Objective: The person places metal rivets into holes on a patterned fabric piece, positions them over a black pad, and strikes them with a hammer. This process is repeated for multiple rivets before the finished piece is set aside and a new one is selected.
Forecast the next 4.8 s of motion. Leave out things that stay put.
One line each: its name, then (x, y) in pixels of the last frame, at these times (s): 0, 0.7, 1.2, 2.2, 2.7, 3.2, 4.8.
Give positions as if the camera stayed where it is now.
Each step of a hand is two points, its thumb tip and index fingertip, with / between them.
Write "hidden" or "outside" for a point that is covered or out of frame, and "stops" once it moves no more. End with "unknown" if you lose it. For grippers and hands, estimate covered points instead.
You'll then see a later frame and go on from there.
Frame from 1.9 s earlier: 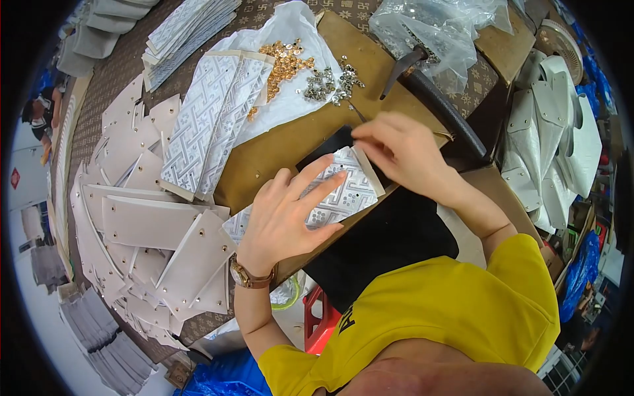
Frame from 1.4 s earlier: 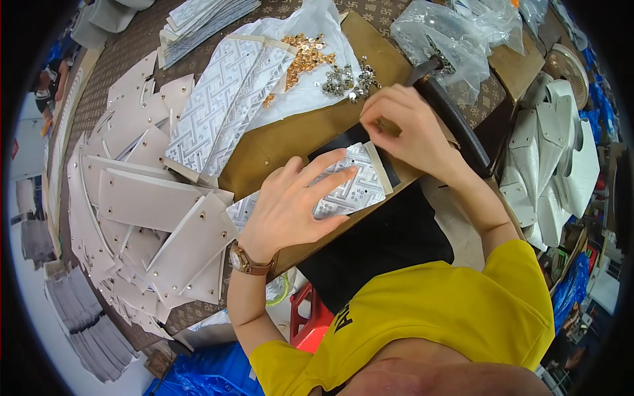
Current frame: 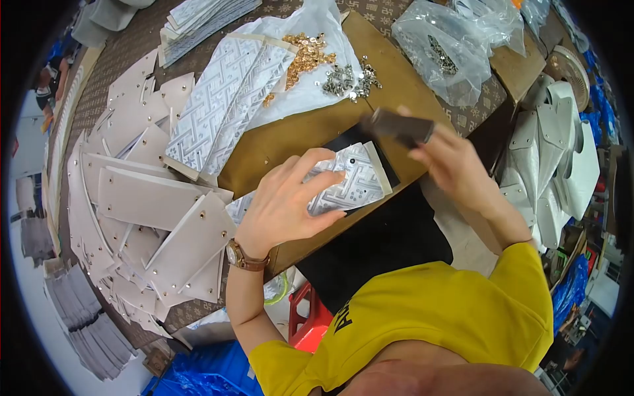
white patterned fabric panel: (311, 190) (279, 166) (271, 154) (300, 174) (299, 175) (298, 177) (296, 179)
dark-handled claw hammer: (411, 132) (451, 106) stops
small silver rivet back: (352, 160) (310, 127) (277, 102) (333, 137) stops
left hand: (334, 211)/(339, 179) (314, 181)/(308, 149) (296, 165)/(278, 131) (331, 197)/(337, 167) (330, 192)/(342, 168) (329, 193)/(340, 168) (330, 193)/(335, 171)
right hand: (417, 152)/(406, 128) (318, 74)/(317, 68) (355, 149)/(350, 143) (370, 151)/(365, 142) (368, 124)/(364, 117) (361, 153)/(361, 144) (355, 165)/(354, 157)

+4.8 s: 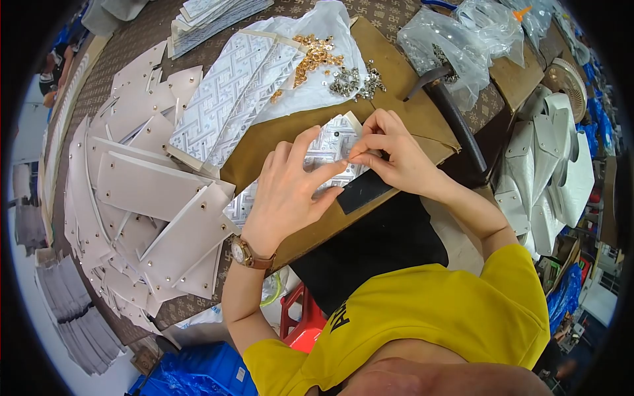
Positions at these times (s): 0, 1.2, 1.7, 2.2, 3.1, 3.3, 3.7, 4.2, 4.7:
white patterned fabric panel: (300, 174) hidden (302, 174) (304, 172) (333, 203) (314, 172) (203, 122) (233, 123) (250, 131)
dark-handled claw hammer: (451, 111) (451, 111) (442, 113) (485, 149) (452, 113) stops
right hand: (358, 163)/(358, 155) (433, 105)/(444, 95) (439, 125)/(443, 100) (426, 167)/(413, 131) (369, 163)/(362, 118) (343, 112)/(337, 99) (329, 73)/(333, 69) (315, 88)/(312, 84) (367, 160)/(363, 156)

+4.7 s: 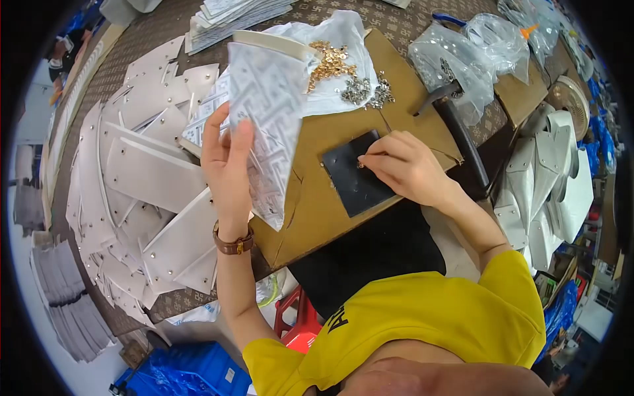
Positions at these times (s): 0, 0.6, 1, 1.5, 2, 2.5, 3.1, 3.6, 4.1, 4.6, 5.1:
white patterned fabric panel: (266, 129) (325, 197) (324, 194) (324, 191) (322, 194) (324, 193) (323, 194) (324, 195) (307, 171) (293, 155) (324, 179)
dark-handled claw hammer: (454, 123) (454, 123) (454, 123) (454, 123) (454, 123) (454, 123) (464, 115) (442, 121) (457, 120) stops
small silver rivet back: hidden hidden hidden hidden hidden (362, 167) (363, 164) (363, 164) (333, 128) (296, 109) (345, 141)
left hand: (245, 123)/(245, 108) (341, 196)/(352, 172) (341, 197)/(357, 180) (340, 193)/(356, 181) (342, 194)/(355, 183) (343, 194)/(355, 182) (345, 194)/(353, 182) (344, 195)/(345, 184) (324, 169)/(328, 153) (297, 144)/(291, 128) (334, 179)/(335, 154)
right hand: (374, 165)/(370, 162) (384, 164)/(378, 157) (382, 158)/(376, 151) (380, 135)/(377, 128) (375, 126)/(375, 120) (379, 168)/(375, 167) (465, 131)/(468, 115) (431, 153)/(427, 120) (355, 83)/(354, 76) (365, 151)/(364, 144) (388, 155)/(384, 147)

